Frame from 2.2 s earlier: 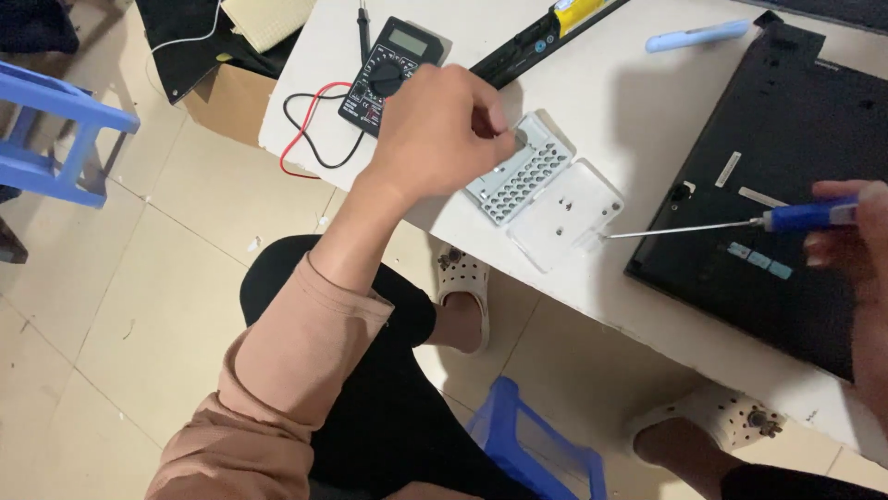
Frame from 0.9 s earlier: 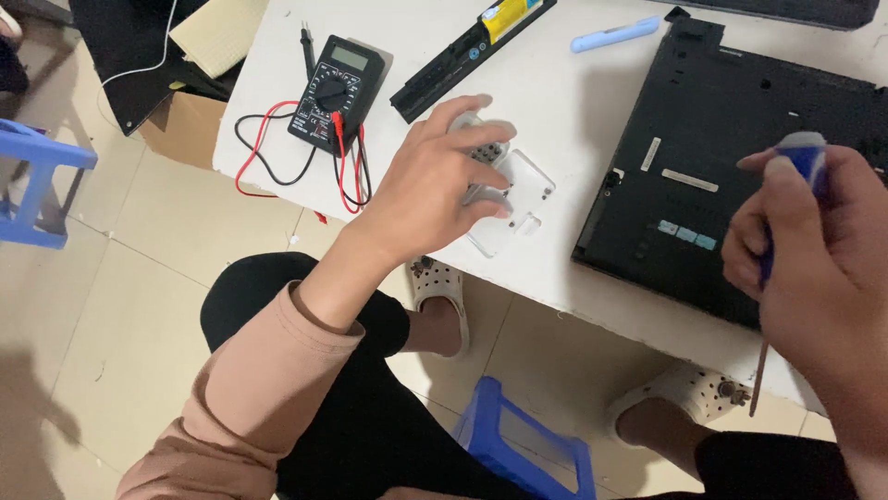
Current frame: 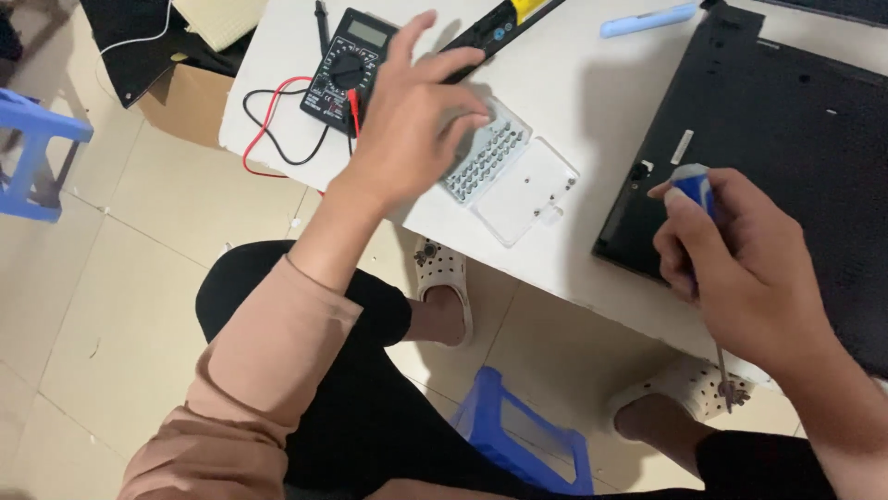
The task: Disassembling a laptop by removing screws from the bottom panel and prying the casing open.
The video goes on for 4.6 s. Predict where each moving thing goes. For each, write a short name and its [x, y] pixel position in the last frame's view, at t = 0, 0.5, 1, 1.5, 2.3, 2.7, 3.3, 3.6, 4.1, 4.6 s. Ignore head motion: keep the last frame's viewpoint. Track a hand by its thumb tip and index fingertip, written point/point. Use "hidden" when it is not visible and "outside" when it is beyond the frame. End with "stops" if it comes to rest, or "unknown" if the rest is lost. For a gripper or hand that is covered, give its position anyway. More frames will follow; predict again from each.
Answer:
left hand: [485, 120]/[487, 117] [533, 186]/[521, 183] [472, 122]/[471, 124] [541, 215]/[536, 200] [528, 215]/[546, 225] [486, 135]/[480, 139] [529, 176]/[529, 174] [567, 197]/[560, 210] [558, 204]/[552, 215] [569, 214]/[568, 219]
right hand: [678, 196]/[658, 203] [671, 198]/[652, 207] [667, 200]/[648, 212] [666, 202]/[649, 210] [660, 205]/[644, 218] [659, 206]/[643, 219] [657, 207]/[643, 221] [655, 208]/[643, 225] [654, 207]/[649, 236] [659, 206]/[640, 220]

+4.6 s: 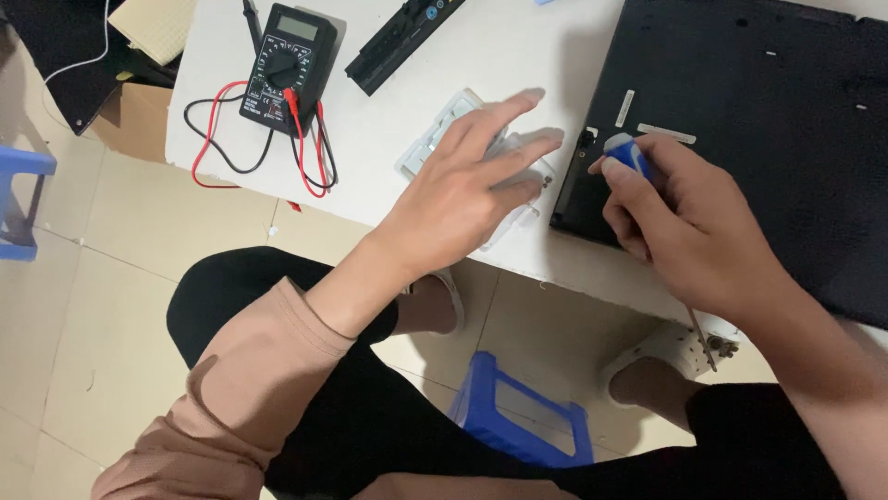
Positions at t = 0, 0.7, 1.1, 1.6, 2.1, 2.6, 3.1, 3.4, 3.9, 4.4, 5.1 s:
tiny dark screw: hidden hidden hidden hidden hidden hidden hidden [537, 177] [537, 177] [509, 155] [467, 124]
left hand: [527, 186]/[526, 192] [428, 123]/[433, 134] [537, 177]/[536, 188] [549, 176]/[538, 191] [542, 168]/[534, 184] [534, 176]/[538, 194] [559, 175]/[544, 190] [449, 111]/[458, 110] [451, 124]/[446, 125] [525, 166]/[531, 192] [449, 115]/[445, 122]
right hand: [611, 166]/[597, 184] [612, 164]/[600, 186] [613, 165]/[601, 184] [603, 171]/[614, 203] [604, 172]/[608, 196] [603, 171]/[616, 202] stops

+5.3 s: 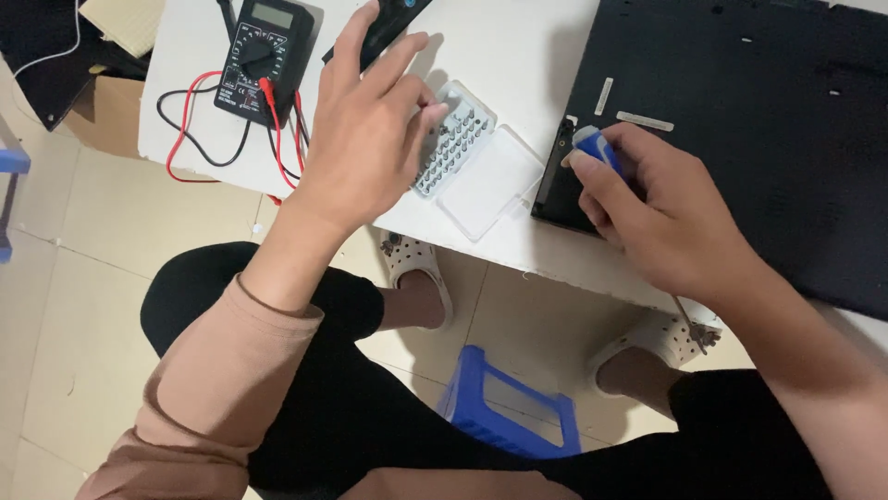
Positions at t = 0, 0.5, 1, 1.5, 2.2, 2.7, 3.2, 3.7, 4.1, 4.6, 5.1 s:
blue-handled screwdriver: [631, 214] [704, 152] [721, 129] [712, 114] outside outside outside outside outside outside outside
black laptop with closed underside: [727, 136] [727, 136] [727, 136] [727, 136] [727, 136] [771, 134] [779, 131] [798, 122] [832, 140] outside outside
clear plastic screwdriver bit case: [470, 161] [463, 144] [485, 122] [434, 115] [435, 117] [441, 118] [452, 117] stops
left hand: [440, 101]/[421, 103] [477, 229]/[475, 86] [520, 172]/[476, 38] [446, 132]/[427, 55] [453, 128]/[386, 52] [451, 132]/[397, 98] [632, 54]/[548, 36] [692, 38]/[580, 55] [691, 50]/[605, 42] [710, 70]/[678, 45] outside
right hand: [576, 161]/[585, 189] [645, 111]/[688, 73] [673, 88]/[719, 70] [670, 89]/[710, 45] outside [882, 119]/outside outside outside outside outside outside

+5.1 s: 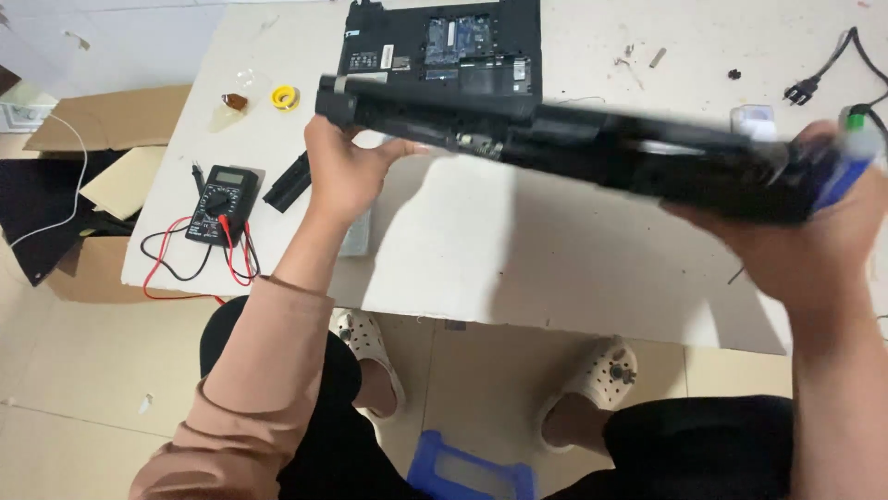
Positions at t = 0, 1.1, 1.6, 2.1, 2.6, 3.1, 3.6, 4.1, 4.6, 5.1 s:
blue-handled screwdriver: [821, 199] [694, 243] [701, 235] [674, 180] [703, 236] [599, 307] [599, 236] [663, 186] [660, 228] [660, 228]
black laptop with closed underside: [569, 146] [543, 241] [547, 242] [537, 242] [545, 241] [511, 246] [492, 221] stops
long black laptop battery with yellow label: [296, 178] [296, 178] [296, 178] [296, 178] [296, 178] [296, 178] [322, 147] [417, 127] [525, 218] [604, 231]
left hand: [424, 139]/[398, 112] [445, 187]/[431, 172] [457, 203]/[427, 205] [466, 331]/[442, 339] [460, 257]/[430, 261] [448, 194]/[437, 171] [330, 159]/[308, 162] [385, 128]/[387, 114] [507, 199]/[510, 174] [494, 207]/[473, 155]
right hand: [675, 197]/[781, 172] [634, 216]/[648, 219] [627, 208]/[706, 238] [614, 167]/[648, 181] [646, 216]/[711, 258] [538, 316]/[594, 336] [557, 219]/[586, 267] [629, 161]/[655, 169] [513, 258]/[526, 232] [603, 238]/[611, 245]

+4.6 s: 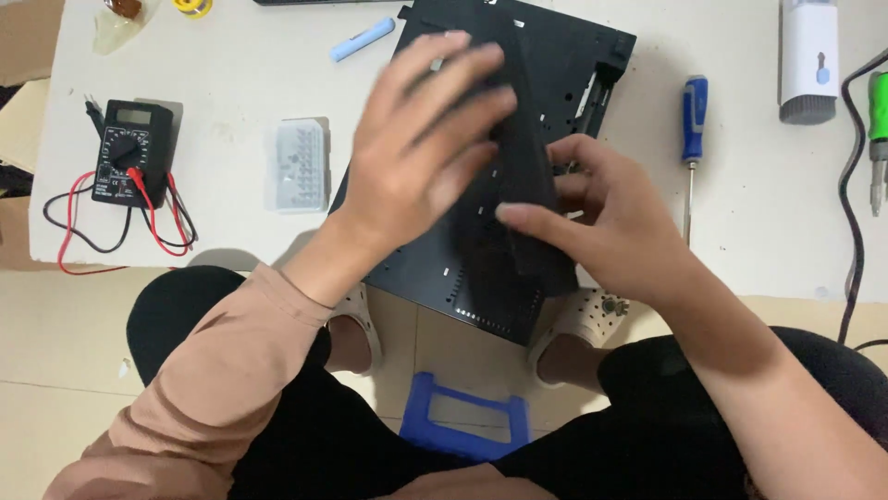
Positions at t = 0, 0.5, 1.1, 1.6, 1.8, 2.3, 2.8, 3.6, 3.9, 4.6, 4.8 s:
long black laptop battery with yellow label: [524, 160] [622, 166] [588, 166] [587, 166] [588, 166] [586, 165] [593, 170] [585, 161] stops
left hand: [499, 134]/[503, 95] [481, 142]/[449, 68] [475, 146]/[451, 82] [476, 147]/[455, 89] [476, 148]/[455, 90] [479, 150]/[456, 90] [486, 159]/[458, 89] stops
right hand: [508, 214]/[523, 176] [620, 176]/[628, 183] [591, 172]/[589, 189] [597, 167]/[591, 190] [599, 167]/[594, 188] [596, 166]/[592, 187] [603, 168]/[594, 189] [585, 165]/[585, 187] [579, 167]/[584, 193] [578, 167]/[585, 193] [581, 139]/[594, 169]

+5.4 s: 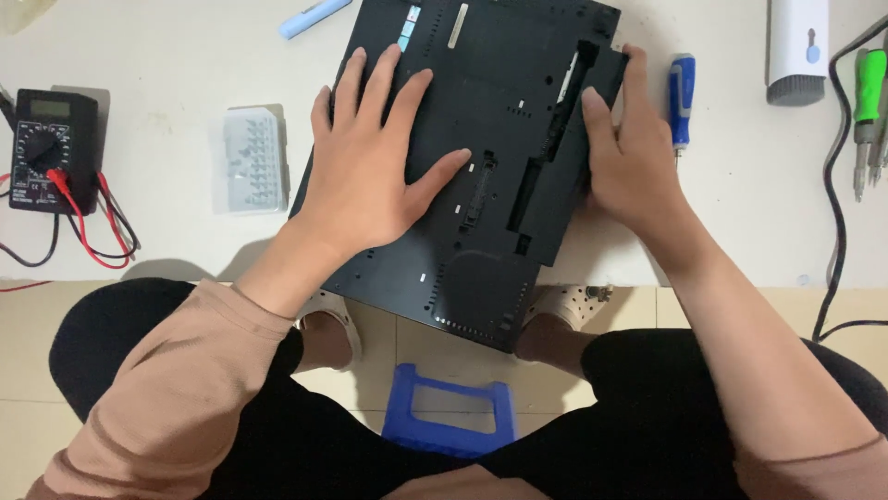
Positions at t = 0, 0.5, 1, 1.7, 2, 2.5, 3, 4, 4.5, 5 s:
long black laptop battery with yellow label: [572, 154] [573, 160] [575, 161] [569, 158] [565, 155] [564, 152] [558, 153] [555, 136] [558, 147] [564, 145]
left hand: [465, 152]/[427, 73] [466, 153]/[430, 74] [465, 152]/[429, 74] [469, 156]/[433, 75] [470, 155]/[434, 73] [464, 147]/[367, 51] [469, 148]/[370, 49] [439, 129]/[354, 54] [402, 74]/[324, 90] [387, 60]/[343, 113]
right hand: [591, 94]/[622, 43] [589, 99]/[601, 67] [595, 99]/[602, 78] [586, 105]/[629, 47] [577, 105]/[625, 44] [580, 118]/[614, 61] [579, 106]/[593, 54] [577, 87]/[593, 33] [543, 95]/[581, 124] [528, 75]/[580, 135]

